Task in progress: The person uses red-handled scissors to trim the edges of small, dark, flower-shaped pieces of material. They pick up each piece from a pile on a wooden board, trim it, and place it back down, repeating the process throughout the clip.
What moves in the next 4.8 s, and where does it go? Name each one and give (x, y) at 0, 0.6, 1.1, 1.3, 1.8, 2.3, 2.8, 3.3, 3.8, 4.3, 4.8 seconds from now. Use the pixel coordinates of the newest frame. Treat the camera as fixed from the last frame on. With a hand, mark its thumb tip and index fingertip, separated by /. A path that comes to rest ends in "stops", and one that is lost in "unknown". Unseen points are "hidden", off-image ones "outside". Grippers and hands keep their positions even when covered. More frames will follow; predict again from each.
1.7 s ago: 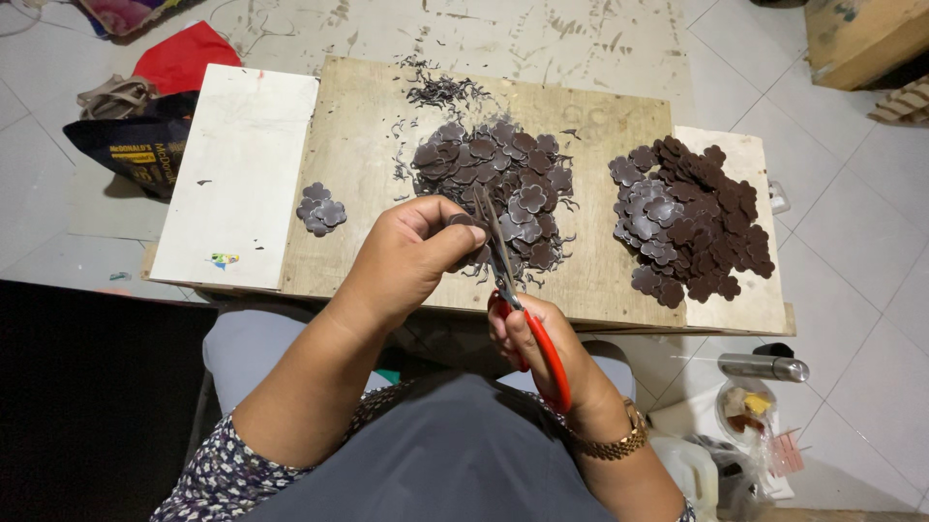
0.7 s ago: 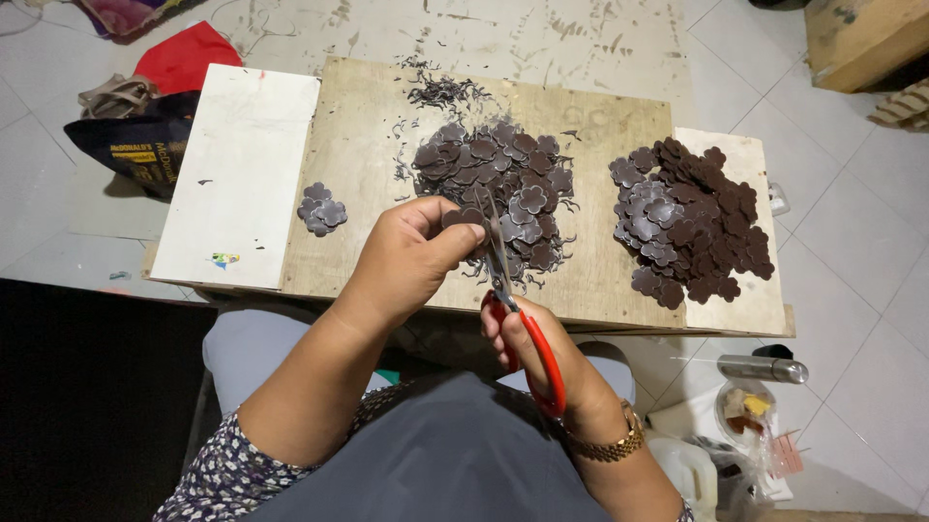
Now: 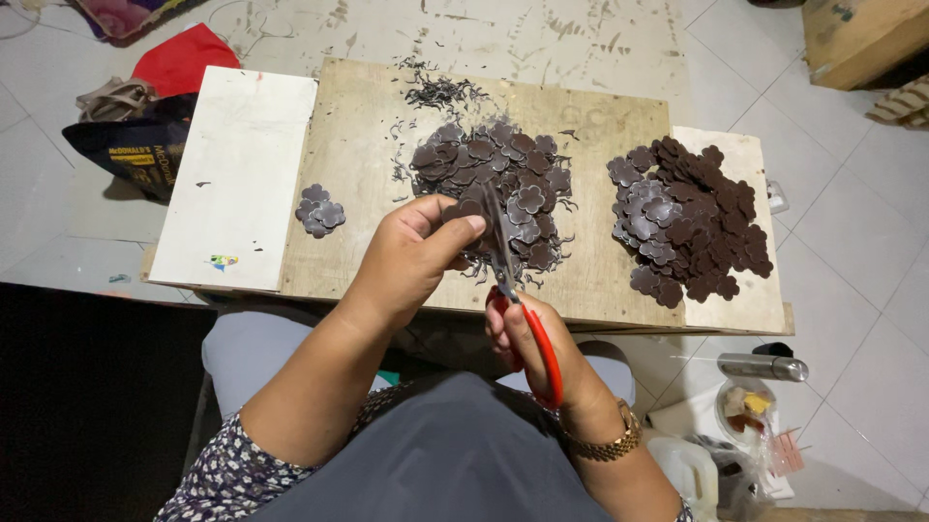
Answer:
red-handled scissors: (512, 300) (506, 303) (506, 302) (507, 302) (506, 302) (505, 304) (503, 303) (504, 303) (504, 304) (510, 288) (486, 297)
dark brown flower-shaped piece: (467, 215) (470, 213) (480, 219) (480, 219) (477, 217) (467, 220) (466, 220) (470, 220) (475, 215) (461, 184) (434, 205)
left hand: (475, 219)/(477, 223) (471, 224)/(474, 209) (484, 230)/(478, 211) (483, 230)/(477, 211) (482, 229)/(476, 212) (475, 231)/(469, 205) (471, 230)/(457, 203) (474, 235)/(453, 208) (477, 229)/(458, 205) (463, 202)/(448, 166) (444, 227)/(422, 183)
right hand: (513, 306)/(497, 333) (501, 319)/(472, 322) (500, 319)/(478, 324) (502, 318)/(479, 324) (503, 312)/(483, 331) (506, 316)/(491, 336) (501, 317)/(489, 335) (502, 316)/(487, 329) (494, 316)/(485, 322) (516, 308)/(472, 313) (476, 315)/(469, 326)

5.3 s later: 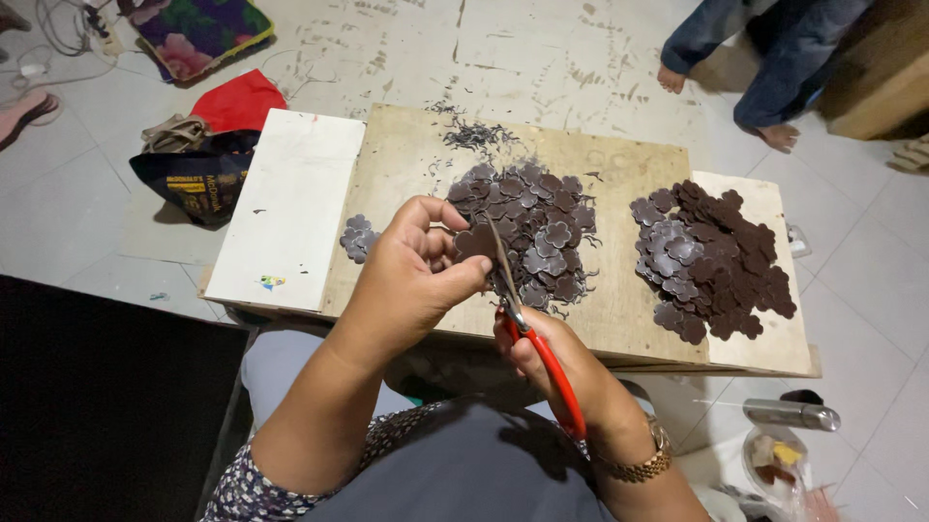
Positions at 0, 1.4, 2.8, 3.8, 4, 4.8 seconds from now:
dark brown flower-shaped piece: (478, 244) (488, 245) (493, 255) (497, 250) (498, 250) (490, 246)
left hand: (485, 263)/(465, 229) (494, 253)/(491, 246) (494, 257)/(493, 261) (497, 249)/(497, 252) (496, 251)/(494, 256) (486, 247)/(486, 240)
right hand: (516, 345)/(503, 350) (530, 339)/(504, 343) (534, 341)/(505, 346) (527, 333)/(499, 332) (527, 331)/(503, 331) (524, 325)/(507, 339)

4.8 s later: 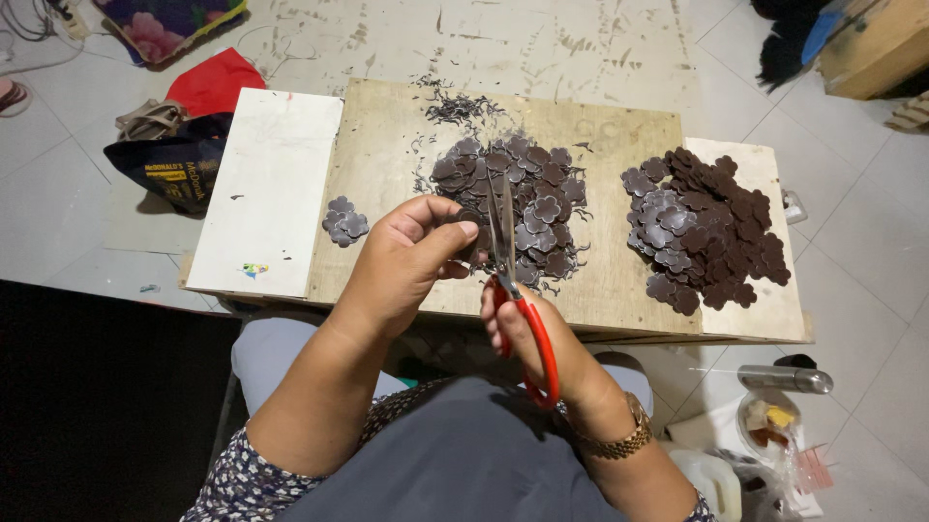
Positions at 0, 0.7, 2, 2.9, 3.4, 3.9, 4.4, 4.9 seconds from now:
red-handled scissors: (512, 294) (509, 218) (473, 282) (478, 279) (476, 280) (477, 281) (479, 284) (474, 293)
dark brown flower-shaped piece: (469, 228) (423, 217) (428, 208) (432, 205) (425, 200) (433, 197) (433, 199) (423, 197)
left hand: (464, 228)/(464, 221) (431, 218)/(431, 211) (435, 204)/(435, 207) (440, 205)/(442, 207) (433, 204)/(433, 201) (434, 204)/(430, 182) (434, 206)/(425, 184) (424, 206)/(411, 182)
right hand: (505, 307)/(490, 321) (499, 245)/(531, 214) (465, 292)/(446, 297) (472, 284)/(456, 311) (469, 294)/(460, 321) (475, 288)/(457, 317) (475, 291)/(462, 322) (469, 304)/(464, 332)

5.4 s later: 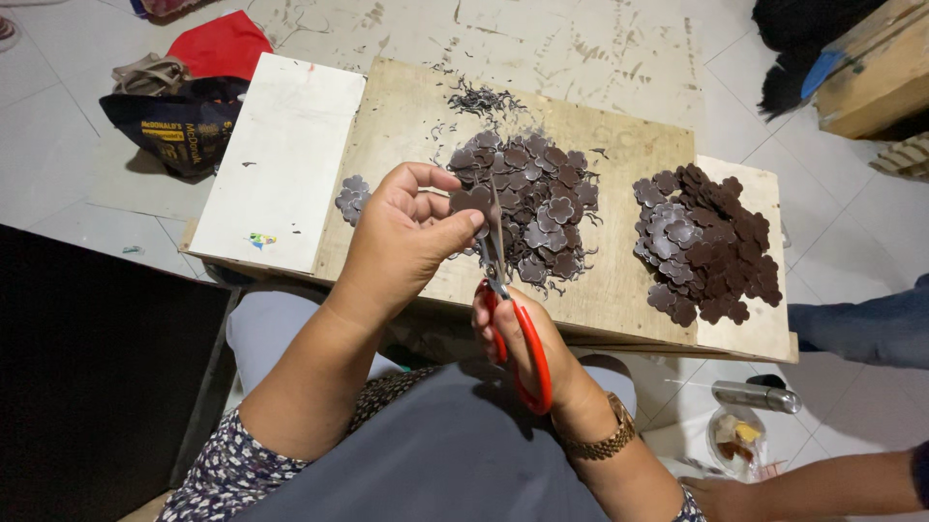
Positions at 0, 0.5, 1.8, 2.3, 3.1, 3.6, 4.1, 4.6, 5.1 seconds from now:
dark brown flower-shaped piece: (470, 203) (472, 201) (481, 211) (486, 221) (483, 219) (479, 214) (479, 208) (481, 213) (482, 218)
left hand: (473, 218)/(459, 187) (473, 213)/(455, 185) (484, 220)/(471, 198) (490, 228)/(480, 209) (483, 220)/(480, 212) (480, 216)/(481, 212) (479, 212)/(481, 206) (482, 216)/(483, 210) (486, 223)/(482, 218)
right hand: (502, 303)/(481, 325) (505, 302)/(486, 326) (510, 310)/(480, 322) (512, 309)/(480, 316) (501, 309)/(480, 317) (484, 309)/(480, 311) (494, 314)/(474, 301) (526, 315)/(475, 297) (520, 321)/(477, 313)

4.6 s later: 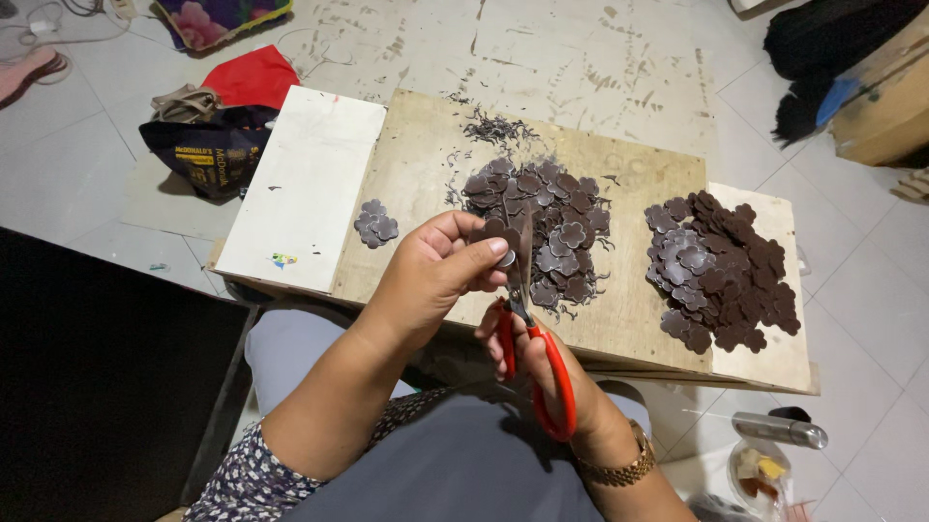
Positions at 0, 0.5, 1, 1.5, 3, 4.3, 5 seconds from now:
dark brown flower-shaped piece: (495, 239) (495, 244) (499, 249) (498, 246) (510, 257) (503, 247) (492, 248)
left hand: (496, 242)/(496, 236) (500, 249)/(496, 244) (506, 255)/(500, 251) (503, 252)/(500, 248) (510, 257)/(507, 257) (503, 252)/(503, 252) (495, 258)/(491, 240)
right hand: (538, 340)/(488, 320) (532, 345)/(489, 336) (535, 346)/(493, 339) (532, 339)/(499, 343) (542, 338)/(500, 340) (536, 324)/(503, 329) (528, 337)/(489, 338)

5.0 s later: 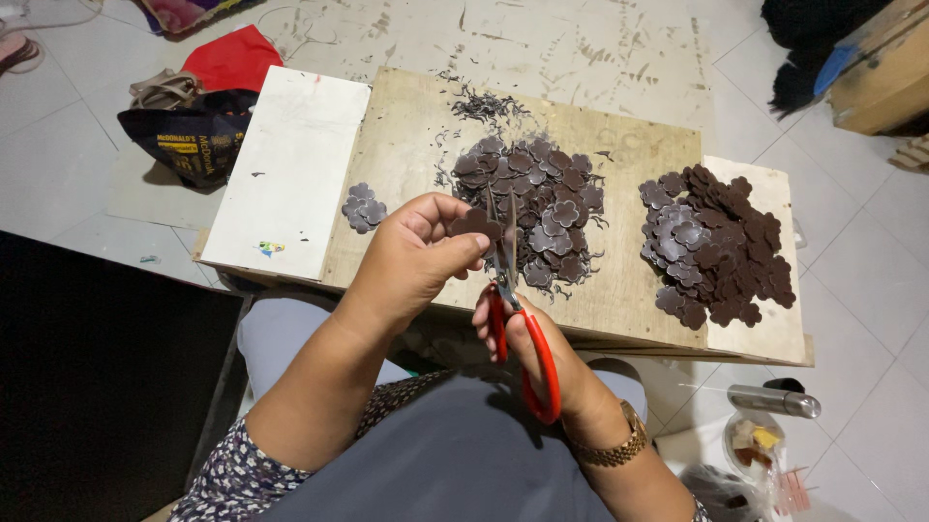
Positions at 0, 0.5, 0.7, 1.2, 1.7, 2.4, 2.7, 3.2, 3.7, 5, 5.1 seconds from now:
red-handled scissors: (514, 304) (511, 304) (512, 305) (514, 306) (509, 306) (512, 306) (511, 306) (511, 305) (528, 284) (614, 256) (607, 240)
left hand: (480, 238)/(476, 220) (488, 240)/(483, 235) (489, 239)/(485, 238) (482, 238)/(480, 236) (471, 231)/(470, 231) (475, 233)/(470, 234) (474, 229)/(471, 227) (462, 224)/(469, 215) (460, 224)/(465, 219) (504, 279)/(464, 212) (511, 277)/(476, 208)
right hand: (514, 317)/(477, 319) (512, 314)/(481, 327) (515, 318)/(482, 329) (514, 321)/(490, 338) (507, 318)/(494, 340) (511, 317)/(490, 332) (511, 318)/(494, 335) (515, 315)/(481, 325) (530, 288)/(498, 308) (585, 255)/(596, 262) (577, 242)/(593, 245)

